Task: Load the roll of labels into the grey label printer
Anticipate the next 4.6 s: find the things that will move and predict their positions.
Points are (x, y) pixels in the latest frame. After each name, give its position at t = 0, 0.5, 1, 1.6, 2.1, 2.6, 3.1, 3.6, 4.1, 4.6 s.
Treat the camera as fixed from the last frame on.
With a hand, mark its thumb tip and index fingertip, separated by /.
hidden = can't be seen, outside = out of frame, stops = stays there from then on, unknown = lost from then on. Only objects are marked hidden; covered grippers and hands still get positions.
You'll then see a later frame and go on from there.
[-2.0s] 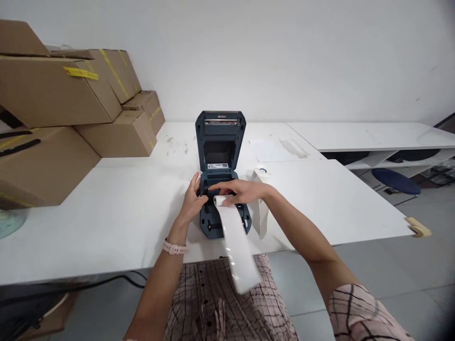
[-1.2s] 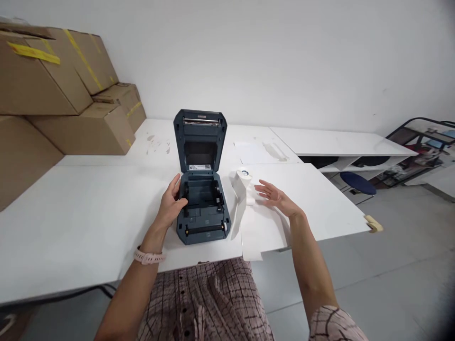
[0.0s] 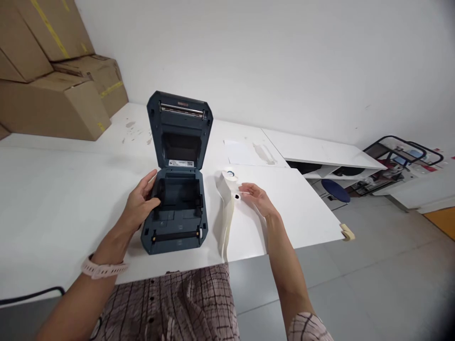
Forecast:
grey label printer: (178, 175) (181, 177) (181, 173) (181, 173) (178, 174) (178, 179) (179, 204) stops
large wide white label roll: (228, 182) (206, 187) (182, 192) (176, 195) (180, 193) stops
left hand: (163, 199)/(158, 170) (162, 201)/(158, 171) (163, 200)/(154, 169) (162, 201)/(160, 171) (170, 226)/(149, 197) (163, 241)/(138, 211) (154, 217)/(142, 195) (157, 224)/(155, 203) (168, 262)/(168, 269) (147, 256)/(137, 237)

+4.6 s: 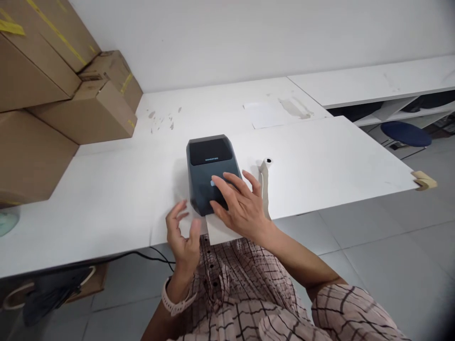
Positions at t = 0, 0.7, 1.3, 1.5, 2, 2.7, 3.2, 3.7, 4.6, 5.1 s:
grey label printer: (213, 172) (214, 174) (207, 149) (207, 146) (210, 143) (208, 148) stops
small narrow white label roll: (267, 165) (267, 165) (267, 165) (267, 165) (267, 165) (267, 165) (267, 165) (223, 163) (213, 176) (213, 174)
large wide white label roll: (211, 165) (211, 165) (211, 165) (211, 165) (209, 166) (251, 132) (251, 147) stops
left hand: (199, 216)/(187, 204) (205, 207)/(185, 183) (196, 168)/(185, 151) (197, 174)/(189, 156) (196, 175)/(191, 157) (195, 174)/(191, 157) (196, 175)/(191, 157) (196, 175)/(191, 156) (204, 172)/(188, 154) (187, 158)/(198, 156)
right hand: (212, 201)/(206, 180) (238, 204)/(245, 177) (212, 106)/(233, 59) (208, 88)/(223, 45) (204, 170)/(192, 144) (247, 143)/(246, 105) (270, 161)/(265, 140) (225, 172)/(212, 160) (222, 206)/(207, 200) unknown

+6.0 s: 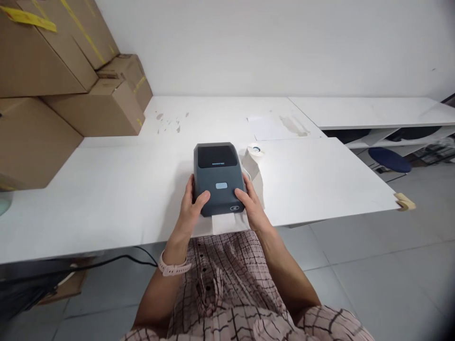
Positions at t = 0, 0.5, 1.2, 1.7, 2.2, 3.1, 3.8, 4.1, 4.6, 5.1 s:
grey label printer: (218, 178) (218, 178) (221, 182) (222, 181) (217, 166) (217, 157) (219, 157) (219, 152) (216, 154) (215, 153)
small narrow white label roll: (216, 178) (216, 178) (216, 178) (216, 178) (216, 178) (216, 176) (210, 157) (211, 152) (262, 158) (270, 169)
left hand: (207, 187)/(197, 170) (211, 219)/(214, 237) (200, 218)/(196, 209) (198, 202)/(192, 183) (204, 172)/(190, 155) (200, 179)/(203, 159) (200, 179)/(198, 158) stops
right hand: (235, 185)/(239, 169) (236, 186)/(241, 170) (208, 208)/(205, 190) (239, 208)/(247, 176) (232, 136)/(245, 106) (216, 179)/(210, 176) (213, 164)/(208, 159) (212, 159)/(208, 154) (269, 166)/(252, 160) (272, 174)/(270, 161)

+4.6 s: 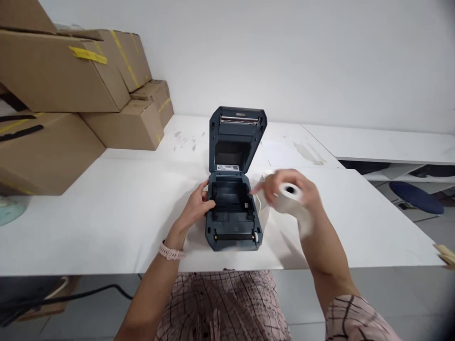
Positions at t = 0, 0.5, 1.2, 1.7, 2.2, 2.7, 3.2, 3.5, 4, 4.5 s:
grey label printer: (232, 179) (230, 178) (231, 177) (233, 178) (233, 175) (233, 174) (233, 176) (248, 206) (238, 206) (235, 205)
large wide white label roll: (264, 184) (264, 184) (268, 175) (230, 196) stops
left hand: (215, 204)/(212, 180) (215, 203)/(212, 180) (214, 204)/(213, 180) (214, 205)/(212, 180) (214, 204)/(214, 181) (215, 198)/(209, 178) (215, 90)/(223, 102) (228, 194)/(238, 192) (224, 225)/(222, 214) (226, 222)/(214, 199)
right hand: (297, 208)/(275, 196) (291, 207)/(287, 192) (268, 189)/(255, 172) (228, 209)/(221, 192) (220, 265)/(214, 225) (219, 271)/(218, 238) (227, 290)/(223, 257) (232, 287)/(224, 267) (262, 226)/(271, 203) (254, 222)/(259, 201)

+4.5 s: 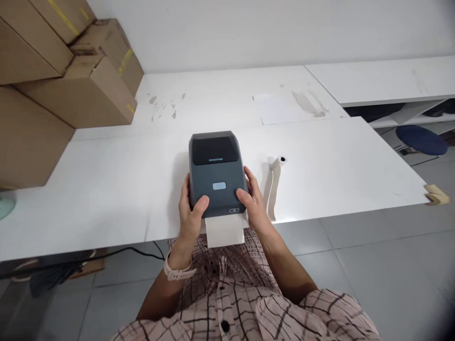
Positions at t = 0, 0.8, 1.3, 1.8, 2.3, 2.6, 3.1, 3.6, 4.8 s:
grey label printer: (217, 174) (218, 179) (213, 175) (212, 177) (212, 177) (216, 178) (210, 163) (216, 145) (214, 148)
left hand: (206, 193)/(195, 172) (212, 228)/(198, 250) (197, 215)/(186, 204) (213, 226)/(205, 243) (212, 226)/(205, 243) (197, 221)/(188, 203) (184, 169)/(176, 146) (201, 176)/(191, 145) (201, 175)/(191, 144)
right hand: (238, 189)/(244, 167) (237, 191)/(239, 172) (213, 205)/(206, 196) (214, 203)/(211, 194) (209, 209)/(211, 201) (242, 206)/(251, 179) (238, 164)/(259, 120) (203, 139)/(195, 106) (283, 146)/(279, 122)

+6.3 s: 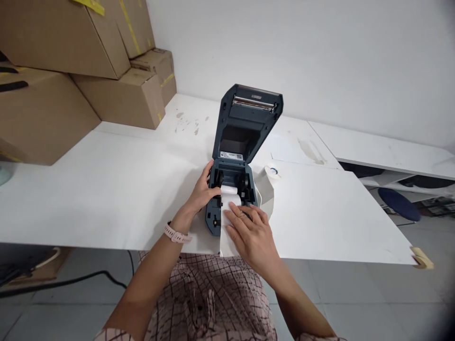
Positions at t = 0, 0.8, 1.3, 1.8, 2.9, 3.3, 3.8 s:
grey label printer: (232, 166) (233, 165) (237, 167) (235, 196) stops
left hand: (222, 189)/(214, 159) (218, 174)/(208, 161) (207, 165)/(222, 167) (213, 182)/(209, 163) (235, 244)/(225, 268) (232, 247)/(217, 267) (220, 225)/(204, 198)
right hand: (229, 225)/(224, 211) (232, 239)/(221, 225) (305, 87)/(275, 84) (257, 209)/(263, 183) (253, 208)/(257, 187) (247, 204)/(264, 176) (246, 201)/(265, 172)

